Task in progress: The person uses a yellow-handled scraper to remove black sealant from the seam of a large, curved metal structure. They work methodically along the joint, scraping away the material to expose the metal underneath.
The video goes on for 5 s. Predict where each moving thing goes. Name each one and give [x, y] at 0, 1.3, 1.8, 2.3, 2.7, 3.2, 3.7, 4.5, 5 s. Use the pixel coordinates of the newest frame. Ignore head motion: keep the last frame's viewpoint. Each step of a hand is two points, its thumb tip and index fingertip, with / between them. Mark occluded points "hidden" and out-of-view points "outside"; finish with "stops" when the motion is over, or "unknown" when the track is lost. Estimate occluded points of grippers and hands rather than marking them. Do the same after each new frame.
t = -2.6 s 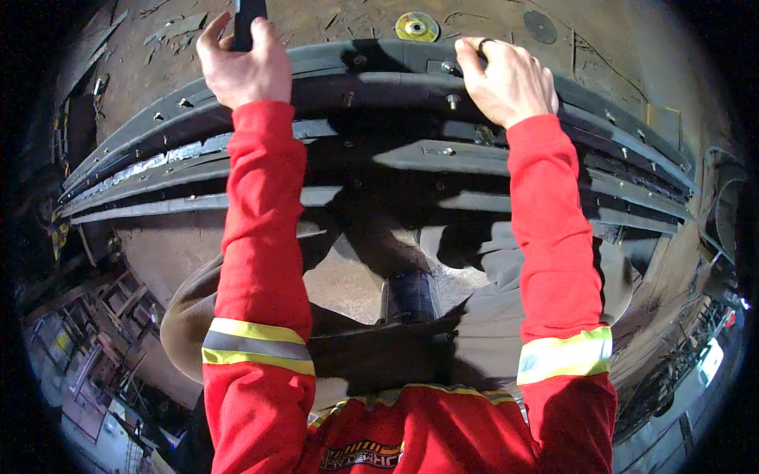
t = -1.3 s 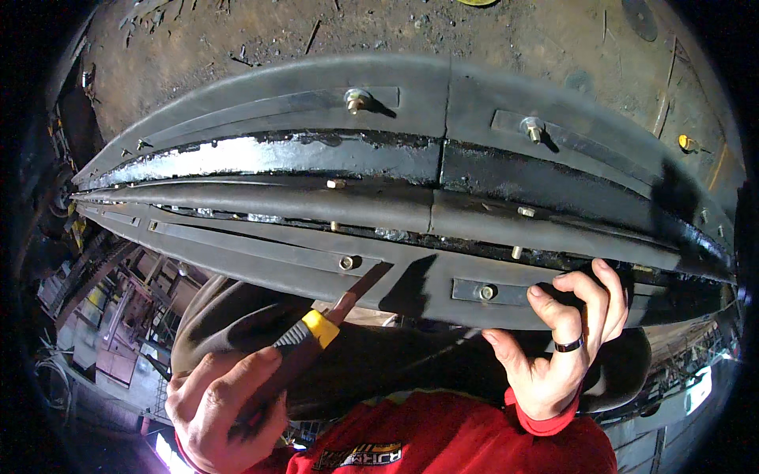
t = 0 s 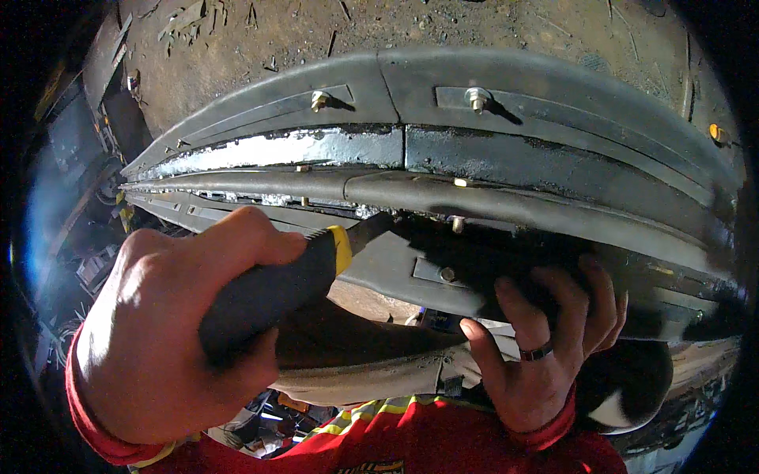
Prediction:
yellow and black utility knife scraper: [306, 268] [340, 291] [323, 302] [336, 295] [328, 295] [328, 304] [316, 309] [328, 286] [328, 292]
long metal rotor with bolted rubber strips: [391, 190] [404, 189] stops
left hand: [255, 335]/[286, 250] [288, 369]/[319, 273] [292, 361]/[324, 279] [306, 351]/[332, 269] [291, 361]/[315, 275] [288, 376]/[315, 285] [283, 383]/[305, 286] [302, 347]/[341, 249] [295, 359]/[320, 259]
right hand: [474, 326]/[505, 288] [483, 316]/[509, 274] [486, 314]/[510, 273] [490, 313]/[516, 273] [484, 318]/[510, 274] [483, 316]/[508, 271] [484, 317]/[510, 273] [480, 321]/[508, 273] [478, 324]/[505, 273]

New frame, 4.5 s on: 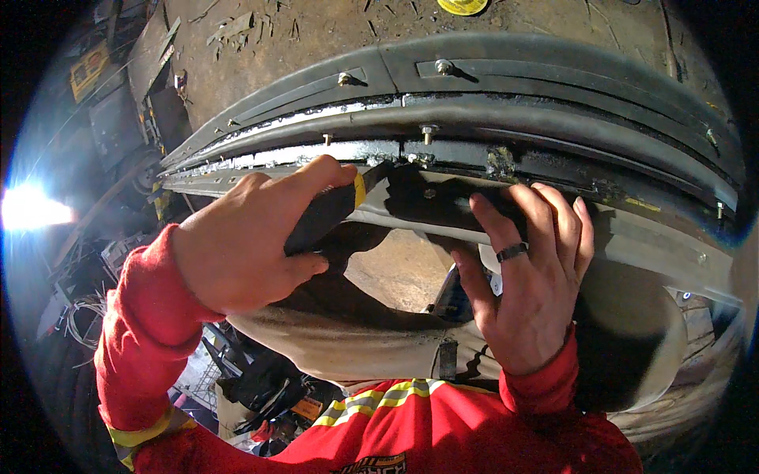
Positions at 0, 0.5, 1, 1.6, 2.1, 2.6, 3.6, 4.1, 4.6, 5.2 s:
yellow and black utility knife scraper: [337, 204] [337, 214] [327, 222] [318, 218] [317, 231] [317, 251] [377, 310] [382, 290] [397, 239] [401, 232]
long metal rotor with bolted rubber strips: [400, 137] [399, 137] [400, 136] [400, 137] [399, 138] [396, 139] [412, 97] [397, 157] [394, 168] [387, 198]
left hand: [308, 259]/[349, 175] [300, 272]/[334, 187] [288, 281]/[324, 193] [275, 285]/[316, 192] [272, 298]/[308, 206] [284, 324]/[312, 240] [376, 323]/[354, 303] [386, 313]/[364, 276] [400, 265]/[386, 226] [407, 257]/[392, 218]
right hand: [467, 254]/[485, 201] [466, 257]/[483, 202] [468, 259]/[480, 202] [466, 258]/[483, 205] [465, 257]/[484, 206] [467, 253]/[483, 199] [466, 8]/outside [491, 105]/[521, 81] [487, 102]/[510, 87] [484, 127]/[505, 122]

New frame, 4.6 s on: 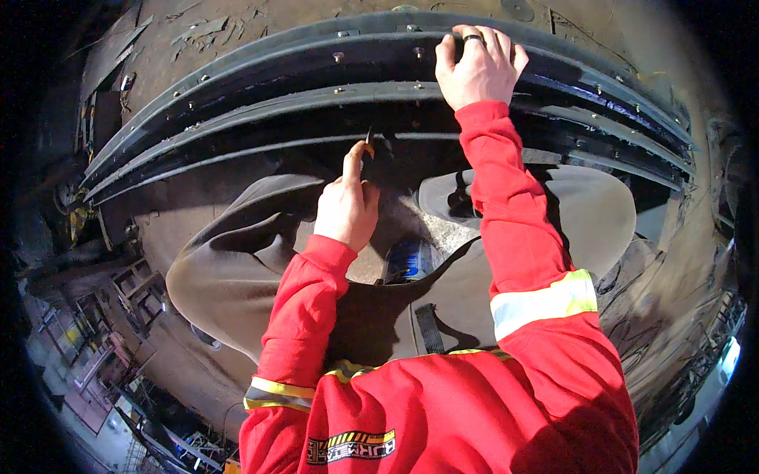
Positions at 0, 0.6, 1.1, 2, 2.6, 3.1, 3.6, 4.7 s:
yellow and black utility knife scraper: [366, 158] [370, 153] [371, 150] [374, 147] [373, 158] [373, 169] [375, 173] [364, 171]
left hand: [367, 188]/[359, 144] [373, 181]/[363, 138] [373, 175]/[362, 134] [376, 171]/[367, 129] [374, 188]/[366, 149] [373, 198]/[364, 154] [381, 204]/[363, 161] [360, 189]/[361, 184]
right hand: [448, 38]/[459, 34] [454, 35]/[464, 33] [455, 34]/[465, 33] [453, 34]/[465, 33] [453, 34]/[464, 33] [453, 32]/[465, 33] [454, 32]/[465, 33] [442, 109]/[409, 70]

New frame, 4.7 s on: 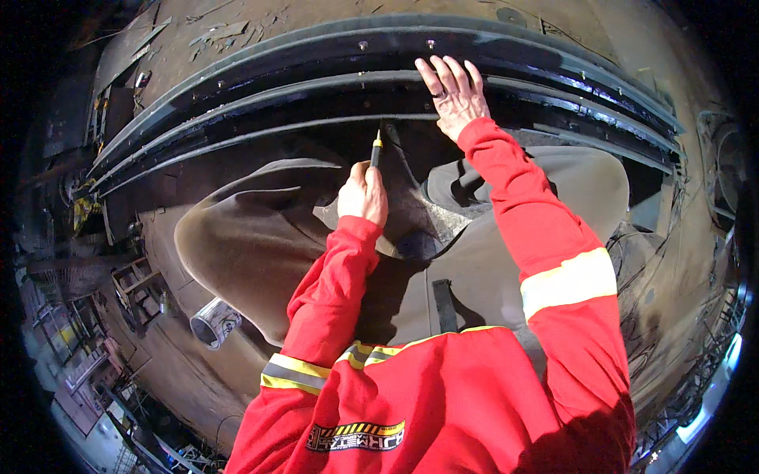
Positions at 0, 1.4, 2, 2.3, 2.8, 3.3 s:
yellow and black utility knife scraper: [376, 153] [302, 111] [285, 59] [315, 73] [369, 88] [376, 81]
left hand: [372, 167]/[372, 166] [305, 95]/[298, 92] [300, 82]/[291, 70] [300, 101]/[294, 81] [370, 105]/[358, 84] [377, 94]/[367, 77]
right hand: [445, 100]/[417, 62] [442, 95]/[412, 46] [441, 59]/[408, 21] [431, 44]/[435, 8] [374, 105]/[353, 104] [385, 91]/[365, 88]

